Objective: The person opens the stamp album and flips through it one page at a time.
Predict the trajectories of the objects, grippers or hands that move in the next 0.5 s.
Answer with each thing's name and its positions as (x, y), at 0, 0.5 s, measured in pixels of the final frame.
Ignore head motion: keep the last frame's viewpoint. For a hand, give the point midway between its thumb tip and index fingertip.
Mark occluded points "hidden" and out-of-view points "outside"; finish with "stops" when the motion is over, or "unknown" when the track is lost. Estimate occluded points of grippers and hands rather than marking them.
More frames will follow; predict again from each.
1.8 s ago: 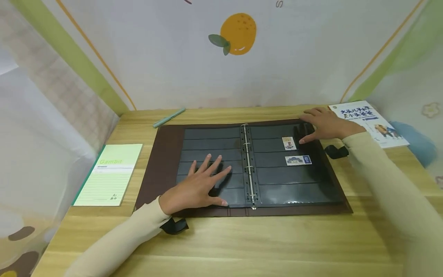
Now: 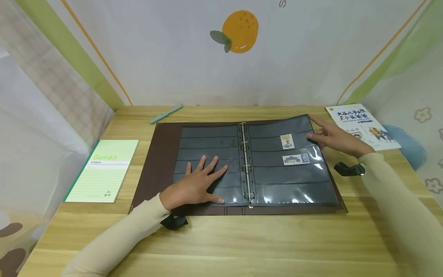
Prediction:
black album page with two pale stamps: (289, 162) (294, 153)
right hand: (311, 121) (309, 102)

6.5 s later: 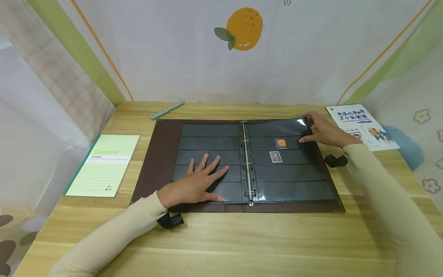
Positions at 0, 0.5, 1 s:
right hand: (301, 128) (309, 119) (311, 103)

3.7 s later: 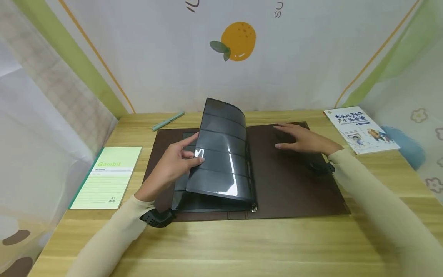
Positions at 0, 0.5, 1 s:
black album page with orange-purple and grey stamps: (221, 152) (218, 161) (217, 166)
left hand: (202, 146) (192, 161) (186, 165)
right hand: (276, 136) (279, 148) unknown

